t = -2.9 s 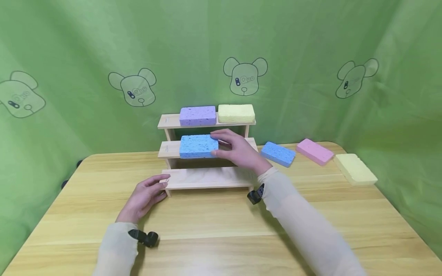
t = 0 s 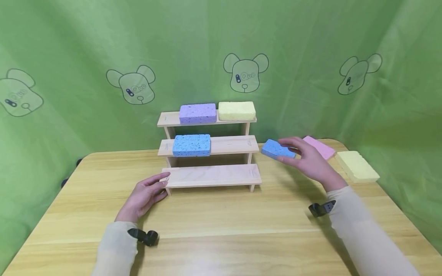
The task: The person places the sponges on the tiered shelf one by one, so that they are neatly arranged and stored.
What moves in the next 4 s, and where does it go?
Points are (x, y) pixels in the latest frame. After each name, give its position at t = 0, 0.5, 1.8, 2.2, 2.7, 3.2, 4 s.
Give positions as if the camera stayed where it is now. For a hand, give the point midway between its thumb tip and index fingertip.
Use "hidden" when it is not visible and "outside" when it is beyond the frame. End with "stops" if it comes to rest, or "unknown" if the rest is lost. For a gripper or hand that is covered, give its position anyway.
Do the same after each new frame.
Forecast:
blue speckled sponge: (278, 150) (278, 150) (279, 150) (280, 151) (284, 152) (289, 152) (290, 153)
right hand: (288, 149) (298, 152) (298, 154) (299, 154) (305, 153) (309, 153) (312, 153)

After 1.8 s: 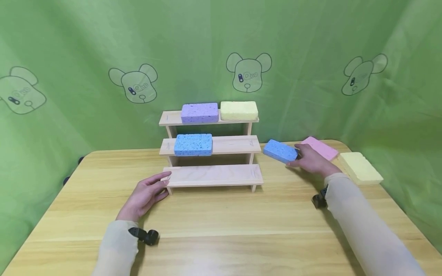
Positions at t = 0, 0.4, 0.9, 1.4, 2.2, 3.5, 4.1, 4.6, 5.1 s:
blue speckled sponge: (281, 151) (282, 152) (287, 153) (291, 153) (292, 154) (297, 147) (293, 146) (288, 145) (280, 145)
right hand: (300, 155) (301, 155) (307, 154) (311, 154) (314, 153) (320, 147) (316, 145) (312, 144) (304, 145)

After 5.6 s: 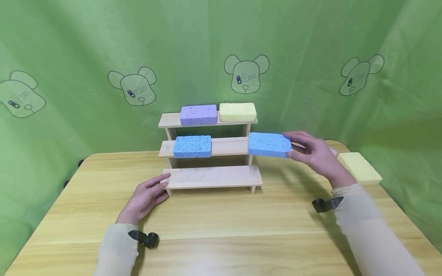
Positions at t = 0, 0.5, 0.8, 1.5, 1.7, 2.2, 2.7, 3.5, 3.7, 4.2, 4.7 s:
blue speckled sponge: (270, 145) (259, 145) (254, 145) (242, 141) (239, 141) (237, 141) stops
right hand: (294, 144) (283, 143) (279, 143) (267, 139) (265, 138) (261, 139) (266, 138) (295, 142) (303, 143) (323, 149) (332, 148)

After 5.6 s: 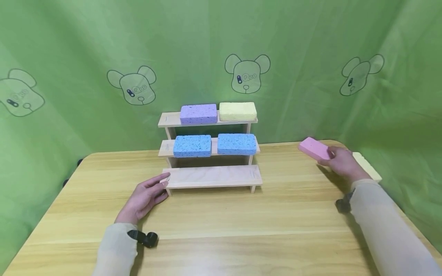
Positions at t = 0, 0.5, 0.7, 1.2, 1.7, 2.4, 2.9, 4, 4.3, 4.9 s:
pink sponge: (317, 150) (315, 151) (313, 151) (308, 149) (305, 148) (298, 151) (296, 158) (281, 173) (276, 174) (267, 174)
right hand: (331, 154) (331, 153) (330, 153) (325, 151) (322, 151) (316, 154) (314, 158) (304, 171) (299, 172) (291, 174)

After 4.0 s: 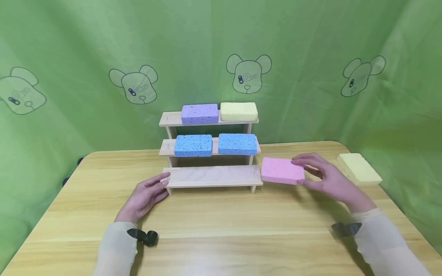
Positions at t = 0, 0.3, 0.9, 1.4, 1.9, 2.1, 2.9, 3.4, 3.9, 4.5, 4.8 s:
pink sponge: (283, 171) (278, 171) (269, 173) (261, 174) (250, 175) (246, 176) (232, 177) (221, 179) (210, 179) (202, 179) (197, 178)
right hand: (305, 172) (300, 172) (292, 175) (283, 174) (272, 175) (268, 175) (254, 176) (244, 178) (233, 178) (225, 177) (219, 176)

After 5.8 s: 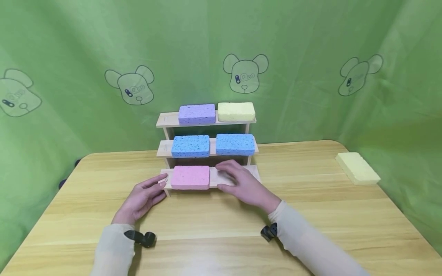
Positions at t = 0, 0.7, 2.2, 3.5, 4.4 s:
right hand: (227, 176) (243, 177) (298, 170) (360, 168) unknown

